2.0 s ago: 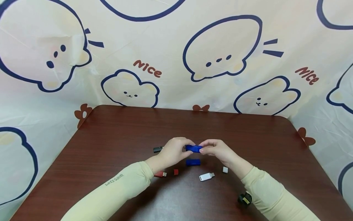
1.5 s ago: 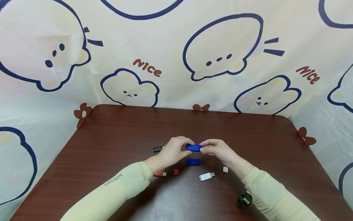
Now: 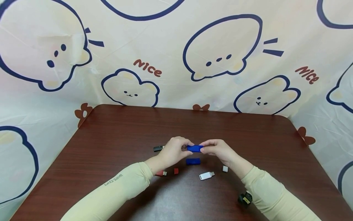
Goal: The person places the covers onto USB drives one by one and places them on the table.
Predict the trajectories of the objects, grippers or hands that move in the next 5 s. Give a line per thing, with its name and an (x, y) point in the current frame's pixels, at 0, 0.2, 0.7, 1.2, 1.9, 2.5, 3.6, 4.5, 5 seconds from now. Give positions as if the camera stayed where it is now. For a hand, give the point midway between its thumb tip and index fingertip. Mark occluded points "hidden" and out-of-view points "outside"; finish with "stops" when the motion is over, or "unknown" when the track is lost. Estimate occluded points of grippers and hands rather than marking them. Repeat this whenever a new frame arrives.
left hand: (190, 150) (190, 150) (190, 150) (189, 149) (191, 150) (190, 150) (189, 143) (188, 145) (187, 146)

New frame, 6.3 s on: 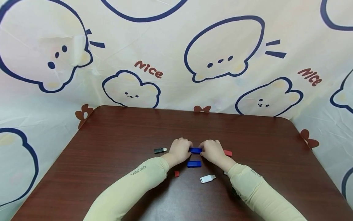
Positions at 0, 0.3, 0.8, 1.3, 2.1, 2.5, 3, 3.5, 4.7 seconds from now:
black USB drive: (160, 150) (160, 150) (160, 150) (160, 150) (161, 149) (161, 150) (160, 149) (160, 149) (168, 147)
left hand: (188, 151) (188, 151) (188, 151) (188, 150) (160, 149) (158, 151) (157, 151) (157, 151) (165, 149)
right hand: (196, 151) (196, 151) (197, 151) (196, 150) (188, 144) (175, 148) (172, 148) (173, 150) (179, 146)

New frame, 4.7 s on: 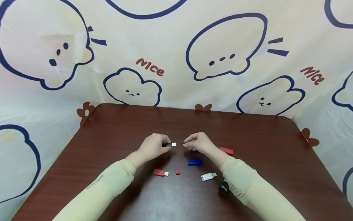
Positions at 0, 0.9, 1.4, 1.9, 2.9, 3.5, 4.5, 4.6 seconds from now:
black USB drive: (169, 145) (176, 150) (178, 151) stops
left hand: (167, 147) (174, 152) (175, 153) stops
right hand: (180, 145) (186, 148) (185, 149) (183, 150) stops

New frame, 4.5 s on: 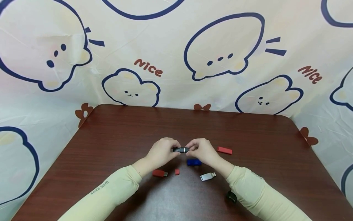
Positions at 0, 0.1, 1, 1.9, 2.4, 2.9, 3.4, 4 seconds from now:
black USB drive: (179, 150) (179, 150) (179, 150) (179, 150) (178, 151) (180, 150) (176, 148) (170, 145)
black USB cap: (187, 150) (187, 150) (187, 150) (186, 150) (186, 151) (187, 150) (183, 148) (177, 145)
left hand: (176, 152) (177, 152) (177, 152) (177, 152) (177, 154) (176, 152) (171, 150) (165, 147)
right hand: (182, 152) (182, 152) (182, 152) (181, 153) (180, 154) (182, 152) (178, 150) (172, 147)

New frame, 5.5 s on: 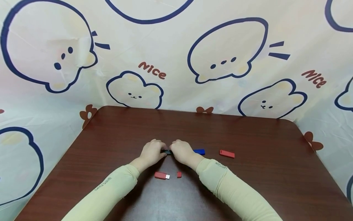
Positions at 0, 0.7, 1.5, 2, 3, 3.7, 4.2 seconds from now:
red USB drive: (162, 176) (162, 176) (162, 176) (163, 176) (165, 172) (168, 164) (169, 164)
red USB cap: (179, 175) (179, 175) (179, 175) (179, 174) (185, 165) (190, 162) (190, 162)
left hand: (162, 153) (162, 153) (160, 167) (159, 176) (161, 174) (164, 167) (164, 166)
right hand: (169, 151) (169, 152) (174, 159) (176, 176) (181, 168) (186, 164) (185, 164)

